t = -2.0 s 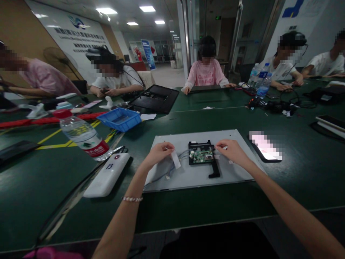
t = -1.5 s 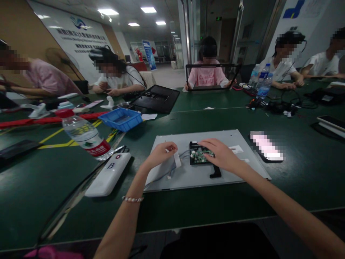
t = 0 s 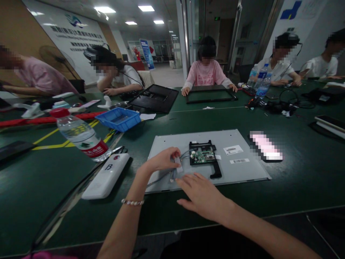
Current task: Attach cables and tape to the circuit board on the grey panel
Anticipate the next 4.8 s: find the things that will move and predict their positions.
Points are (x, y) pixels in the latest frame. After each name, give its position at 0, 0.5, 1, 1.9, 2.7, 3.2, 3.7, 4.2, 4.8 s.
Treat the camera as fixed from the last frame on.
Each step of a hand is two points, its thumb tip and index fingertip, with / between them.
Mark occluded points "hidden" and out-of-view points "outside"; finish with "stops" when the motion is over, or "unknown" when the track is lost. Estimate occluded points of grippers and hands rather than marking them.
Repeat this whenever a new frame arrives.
long white tape strip: (178, 163) (178, 162) (181, 163) (176, 158) (174, 157) (169, 157) (169, 155) stops
small white tape piece: hidden hidden hidden (210, 140) (218, 137) stops
left hand: (179, 165)/(180, 157) (180, 165)/(181, 156) (184, 170)/(185, 167) (176, 156)/(176, 151) (171, 150)/(173, 151) (172, 148)/(176, 150) (173, 146)/(175, 144) (199, 152)/(195, 131) (201, 162)/(197, 137)
right hand: (180, 200)/(176, 180) (221, 151)/(219, 151) (223, 153)/(222, 154) (210, 143)/(207, 140) (220, 139)/(219, 139) (224, 140)/(221, 139) (221, 142)/(218, 137) (220, 142)/(216, 139) (219, 141)/(217, 140)

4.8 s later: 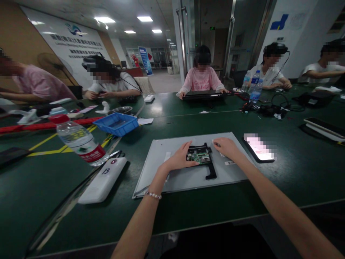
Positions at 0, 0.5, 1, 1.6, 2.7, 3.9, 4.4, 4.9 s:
small white tape piece: (213, 142) (206, 140) hidden hidden hidden hidden (214, 140) (214, 140)
right hand: (215, 144)/(213, 144) (207, 141)/(205, 140) unknown

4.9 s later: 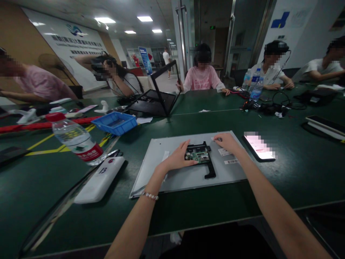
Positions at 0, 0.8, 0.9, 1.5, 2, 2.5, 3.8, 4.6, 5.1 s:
small white tape piece: hidden hidden hidden hidden (222, 136) (220, 136) hidden (222, 149) (213, 156)
small white tape piece: (213, 139) (199, 141) hidden hidden hidden hidden (192, 143) stops
right hand: (217, 141)/(213, 140) (202, 145)/(200, 146) (202, 146)/(200, 147) (218, 135)/(216, 135) (222, 139)/(218, 136) (219, 137)/(217, 136) (204, 137)/(199, 131) (226, 151)/(222, 148) (216, 155)/(214, 155)

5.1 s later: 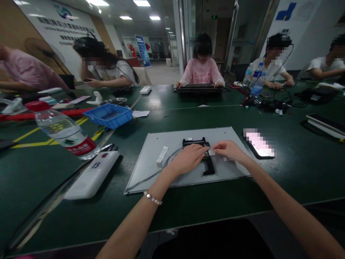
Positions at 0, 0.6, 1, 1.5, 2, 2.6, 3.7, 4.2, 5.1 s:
long white tape strip: (162, 155) (162, 155) (162, 155) (162, 154) (166, 151) (167, 158) (168, 157) (169, 159) (168, 151)
small white tape piece: (212, 153) (209, 152) (212, 152) (211, 153) (211, 152) (211, 152) (211, 152) (211, 153) (226, 143)
left hand: (204, 155)/(211, 149) (207, 158)/(211, 154) (196, 146)/(199, 138) (166, 152)/(169, 147) (163, 143)/(163, 145) (174, 162)/(173, 159) (180, 161)/(176, 156) (181, 165)/(176, 168) (172, 153)/(172, 149)
right hand: (214, 152)/(213, 152) (212, 154)/(211, 152) (216, 149)/(213, 149) (215, 151)/(213, 150) (215, 148)/(212, 148) (216, 148)/(212, 148) (214, 153)/(211, 151) (213, 158)/(209, 151) (226, 145)/(223, 142)

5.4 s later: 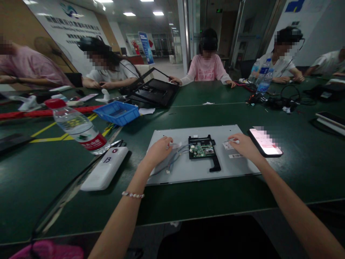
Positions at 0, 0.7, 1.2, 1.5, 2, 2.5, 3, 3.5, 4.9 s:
small white tape piece: (195, 136) (200, 136) (200, 132) (220, 133) stops
left hand: (173, 146)/(174, 144) (168, 144)/(170, 138) (164, 144)/(166, 136) (162, 142)/(162, 136) (167, 139)/(167, 136) (174, 144)/(177, 137) (176, 145)/(178, 136) (176, 145)/(177, 134) (195, 143)/(194, 128)
right hand: (232, 142)/(228, 139) (204, 140)/(200, 135) (202, 132)/(199, 134) (223, 133)/(218, 133) (229, 134)/(224, 133) (223, 137)/(220, 131) (222, 136)/(218, 133) (224, 135)/(220, 133) (223, 138)/(219, 137)

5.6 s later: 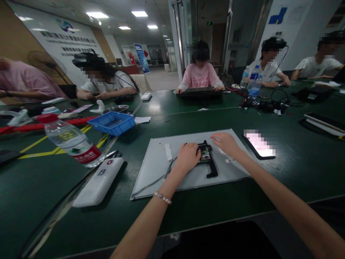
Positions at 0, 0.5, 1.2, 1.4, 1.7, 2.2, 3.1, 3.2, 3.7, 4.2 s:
small white tape piece: hidden hidden hidden hidden hidden hidden (222, 150) (223, 150) (214, 154) (212, 154)
small white tape piece: (211, 138) hidden hidden hidden hidden hidden (201, 142) stops
left hand: (200, 150)/(200, 149) (199, 151)/(199, 148) (199, 150)/(200, 148) (199, 150)/(200, 148) (199, 151)/(200, 147) (199, 150)/(200, 146) (204, 153)/(209, 149) (206, 154)/(211, 151) (209, 158)/(213, 154) (210, 160)/(214, 157)
right hand: (213, 140)/(209, 139) (202, 145)/(201, 146) (203, 145)/(200, 145) (203, 144)/(200, 144) (202, 146)/(201, 148) (214, 139)/(211, 138) (227, 150)/(223, 149) (227, 150)/(224, 150) (216, 154)/(213, 153) (214, 156)/(211, 152)

